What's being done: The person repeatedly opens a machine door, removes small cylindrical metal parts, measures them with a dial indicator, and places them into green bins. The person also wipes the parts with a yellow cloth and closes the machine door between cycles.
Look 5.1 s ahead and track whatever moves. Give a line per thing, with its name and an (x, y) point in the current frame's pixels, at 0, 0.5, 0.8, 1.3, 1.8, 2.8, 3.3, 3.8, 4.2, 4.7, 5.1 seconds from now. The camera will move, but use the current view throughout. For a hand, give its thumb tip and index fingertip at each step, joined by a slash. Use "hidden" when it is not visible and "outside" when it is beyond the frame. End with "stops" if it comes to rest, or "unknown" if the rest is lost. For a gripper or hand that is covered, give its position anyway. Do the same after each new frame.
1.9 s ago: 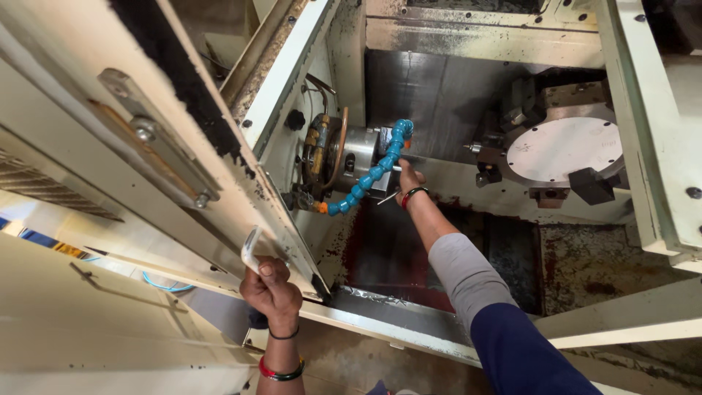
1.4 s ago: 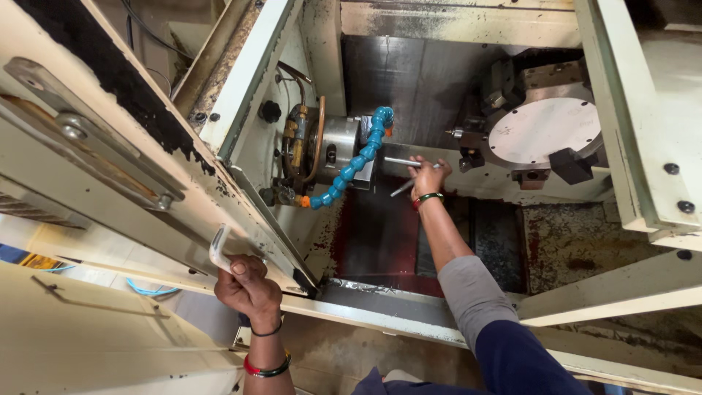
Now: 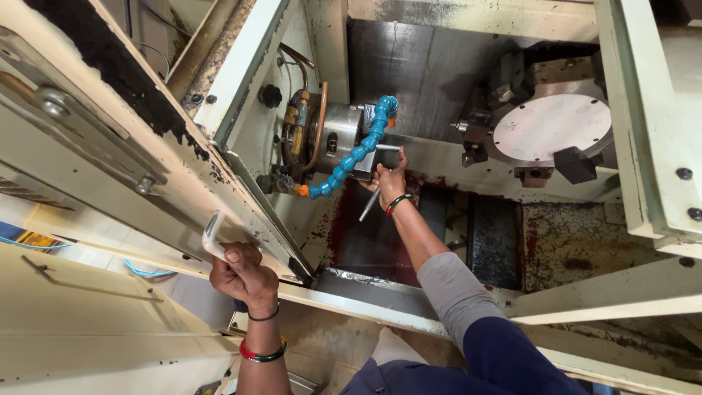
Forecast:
cream sliding machine door: (99, 143) (96, 149) (92, 147) (128, 158) (230, 217) (323, 234) (390, 221) (454, 238) (483, 224) (491, 265) (491, 265)
machined metal rod: (370, 204) (369, 206) (380, 214) hidden hidden hidden hidden outside outside outside outside
left hand: (231, 256)/(246, 257) (232, 258)/(247, 259) (234, 257)/(250, 262) (233, 239)/(251, 243) (250, 239)/(254, 219) (435, 281)/(426, 261) (544, 330)/(532, 321) (629, 372)/(589, 364) (638, 369)/(606, 346) outside outside
right hand: (376, 162)/(400, 143) (376, 163)/(401, 143) (380, 169)/(401, 147) (305, 318)/(297, 316) outside outside outside outside outside outside outside

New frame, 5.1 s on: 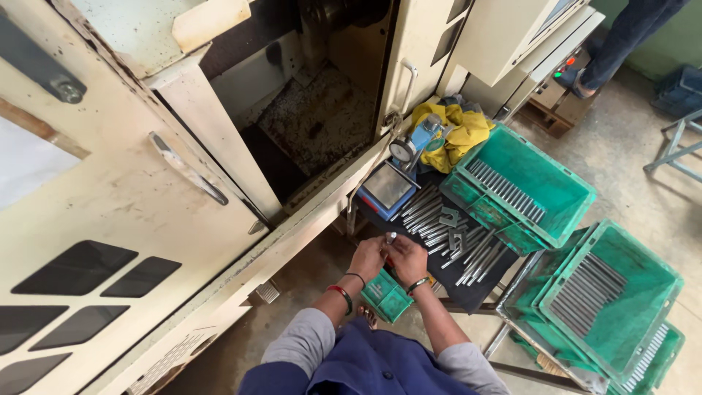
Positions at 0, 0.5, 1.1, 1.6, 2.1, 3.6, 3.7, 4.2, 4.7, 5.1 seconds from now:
machined metal rod: (389, 239) (391, 192) (392, 182) (391, 182) (392, 178) (386, 207) (374, 221) (361, 271) (370, 270) (362, 274)
metal snap gauges: (452, 230) (452, 230) (452, 230) (452, 230) (452, 230) (452, 230) (452, 230) (451, 223) (450, 215) (454, 212)
left hand: (389, 244)/(388, 243) (389, 194)/(392, 191) (386, 189)/(390, 186) (385, 190)/(389, 187) (388, 181)/(390, 181) (391, 208)/(386, 203) (387, 234)/(383, 227) (377, 283)/(372, 275) (383, 283)/(379, 277) (375, 286)/(371, 280)
right hand: (385, 245)/(389, 235) (385, 192)/(389, 185) (389, 190)/(389, 181) (391, 187)/(390, 182) (391, 182)/(391, 176) (398, 213)/(398, 201) (415, 221)/(422, 207) (432, 216)/(450, 208) (449, 213)/(462, 208) (451, 207)/(459, 210)

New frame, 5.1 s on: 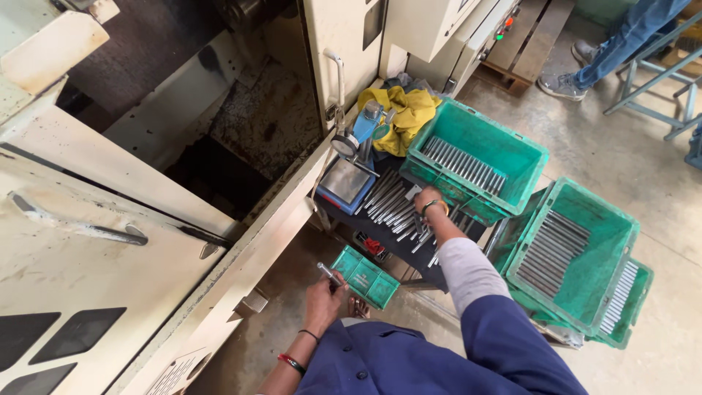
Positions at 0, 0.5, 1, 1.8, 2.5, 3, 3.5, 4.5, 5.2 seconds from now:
machined metal rod: (330, 275) (343, 269) (560, 278) hidden hidden (322, 306) outside (157, 328) (221, 312)
metal snap gauges: (415, 194) (434, 220) (424, 229) (405, 246) (331, 273) (272, 267) (198, 303) (198, 317) (231, 325)
left hand: (345, 285)/(340, 279) (363, 282)/(356, 280) (499, 302)/(511, 303) outside outside/(534, 386) (301, 334)/(291, 313) outside (163, 347)/(146, 337) (218, 335)/(202, 328)
right hand: (412, 190)/(421, 191) (416, 226)/(436, 220) (411, 230)/(431, 215) (402, 229)/(401, 229) (323, 242)/(326, 264) (274, 249)/(275, 267) (192, 261)/(202, 281) (192, 269)/(195, 288) (225, 289)/(230, 306)

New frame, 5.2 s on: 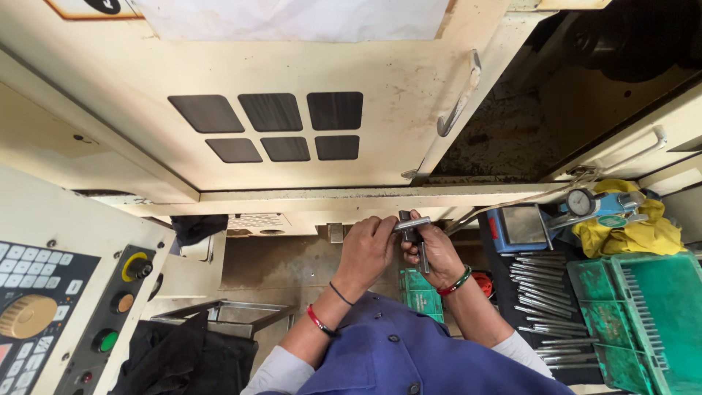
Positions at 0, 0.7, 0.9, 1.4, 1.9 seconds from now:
machined metal rod: (411, 224) (412, 237) (422, 232) (428, 245) (428, 245)
left hand: (393, 235)/(394, 220) (405, 245)/(401, 241) (404, 241)/(401, 237) (437, 270)/(410, 256) (434, 263)/(413, 253)

